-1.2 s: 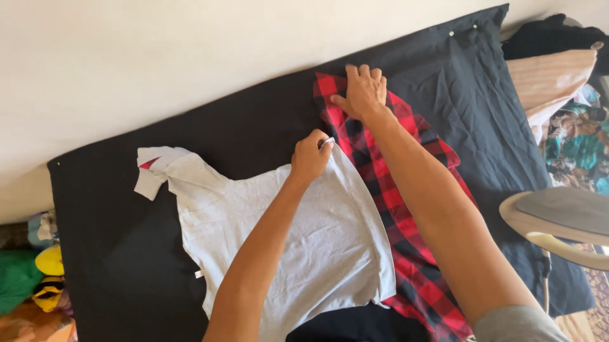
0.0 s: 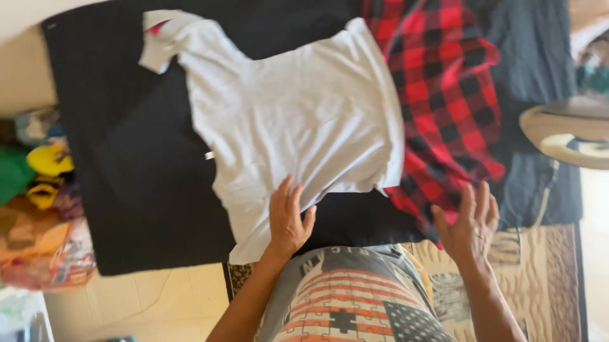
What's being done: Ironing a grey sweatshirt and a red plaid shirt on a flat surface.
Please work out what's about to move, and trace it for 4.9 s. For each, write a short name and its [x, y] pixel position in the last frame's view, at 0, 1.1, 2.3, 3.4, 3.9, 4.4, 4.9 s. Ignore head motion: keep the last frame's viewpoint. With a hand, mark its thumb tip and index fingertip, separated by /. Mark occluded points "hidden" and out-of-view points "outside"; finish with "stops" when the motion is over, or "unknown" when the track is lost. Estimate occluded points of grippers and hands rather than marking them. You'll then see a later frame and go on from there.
left hand: [311, 205]/[297, 184] [248, 272]/[252, 264] [175, 155]/[160, 157] [202, 198]/[186, 196] [470, 97]/[474, 73] [510, 87]/[504, 76] [480, 75]/[496, 57]
right hand: [432, 211]/[462, 187] [466, 229]/[459, 217] [495, 132]/[489, 124] [478, 187]/[479, 191] [487, 191]/[486, 196] [481, 200]/[480, 200] [487, 201]/[482, 209]

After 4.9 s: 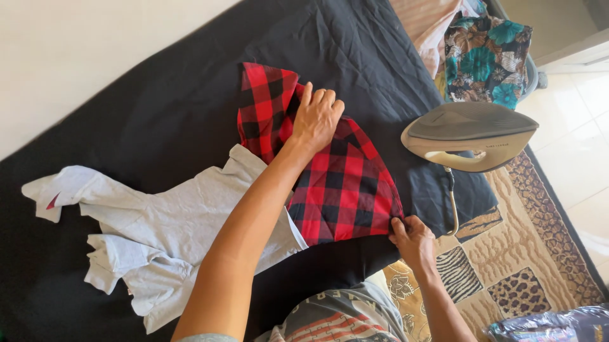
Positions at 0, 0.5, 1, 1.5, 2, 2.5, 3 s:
grey sweatshirt with red plaid hem: [224, 198] [226, 205] [231, 209] [231, 209] [231, 209] [231, 209] [234, 206]
cream and purple clothes iron: [468, 137] [468, 137] [468, 137] [468, 137] [386, 152] [328, 202] [339, 210]
left hand: [334, 120]/[334, 104] [341, 179]/[335, 152] [334, 200]/[332, 186] [325, 234]/[298, 202] [279, 245]/[263, 226] [288, 258]/[281, 255] [278, 250]/[276, 253]
right hand: [394, 221]/[396, 228] [361, 218]/[370, 203] [341, 177]/[328, 162] [394, 185]/[418, 174] [383, 174]/[399, 168] [320, 209]/[338, 197] [290, 264]/[299, 258]

